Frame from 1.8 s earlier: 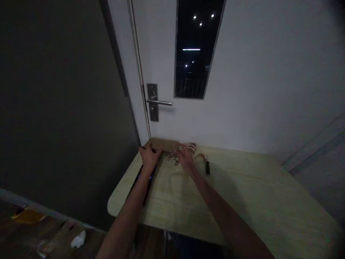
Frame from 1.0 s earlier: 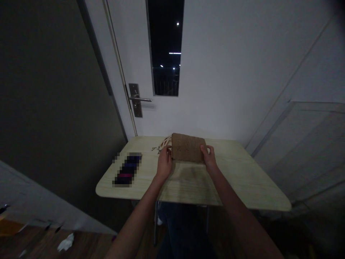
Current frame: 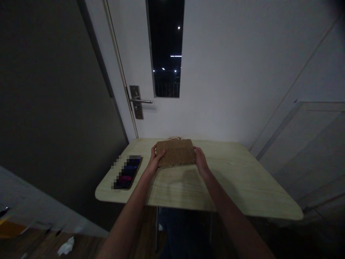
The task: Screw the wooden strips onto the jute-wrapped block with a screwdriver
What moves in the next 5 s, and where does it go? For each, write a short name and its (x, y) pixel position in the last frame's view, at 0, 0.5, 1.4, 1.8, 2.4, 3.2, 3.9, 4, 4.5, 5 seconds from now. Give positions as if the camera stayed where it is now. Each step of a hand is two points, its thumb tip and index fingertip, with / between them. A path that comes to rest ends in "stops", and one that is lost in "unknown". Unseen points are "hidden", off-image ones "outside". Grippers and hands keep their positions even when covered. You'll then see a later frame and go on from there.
jute-wrapped block: (175, 153) (175, 157) (187, 163) (184, 159) (181, 157) stops
curved wooden strip: (179, 146) (179, 146) (179, 146) (179, 146) (177, 144) (193, 153) (191, 154) (191, 154) (190, 154) (193, 155)
left hand: (165, 152)/(160, 145) (162, 155)/(155, 148) (173, 160)/(169, 151) (165, 147)/(168, 149) (166, 145)/(168, 143) (192, 158)/(190, 162) (191, 156)/(192, 157) (192, 157)/(193, 158) (187, 157)/(186, 151) (192, 158)/(191, 151)
right hand: (195, 148)/(193, 149) (190, 158)/(189, 157) (199, 153)/(201, 152) (198, 152)/(200, 150) (198, 152)/(202, 149) (197, 151)/(197, 148) (196, 153)/(196, 150) stops

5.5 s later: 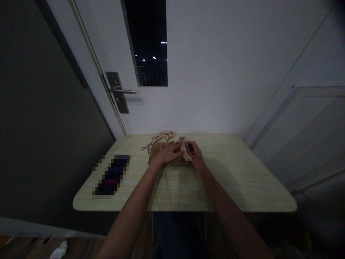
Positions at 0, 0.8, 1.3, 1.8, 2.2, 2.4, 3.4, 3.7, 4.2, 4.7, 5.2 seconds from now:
black-handled screwdriver: (190, 147) (192, 146) (192, 146) (191, 147) (191, 147) (192, 147) (192, 147) (192, 147) (191, 146) (200, 137) (191, 131)
left hand: (184, 152)/(183, 143) (183, 152)/(182, 144) (182, 151)/(182, 144) (182, 150)/(181, 142) (146, 147)/(148, 145) (147, 154)/(147, 151) (174, 143)/(175, 142) (181, 142)/(184, 141) (182, 145)/(185, 143) stops
right hand: (186, 148)/(186, 144) (189, 147)/(189, 143) (187, 148)/(188, 144) (187, 149)/(188, 145) (187, 148)/(188, 145) (187, 148)/(189, 145) (188, 148)/(189, 145) (188, 148)/(189, 144) (187, 148)/(188, 144) (198, 138)/(196, 136) (189, 133)/(191, 126)

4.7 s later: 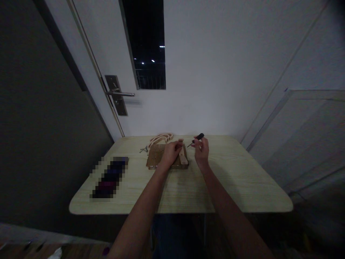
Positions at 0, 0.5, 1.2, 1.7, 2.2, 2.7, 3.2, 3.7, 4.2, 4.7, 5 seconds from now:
black-handled screwdriver: (198, 139) (189, 133) (186, 134) (185, 133) stops
right hand: (196, 140)/(195, 138) (187, 135)/(190, 128) (184, 136)/(186, 128) (183, 135)/(184, 125) (183, 135)/(180, 127) (184, 135)/(182, 126) (181, 135)/(181, 125) stops

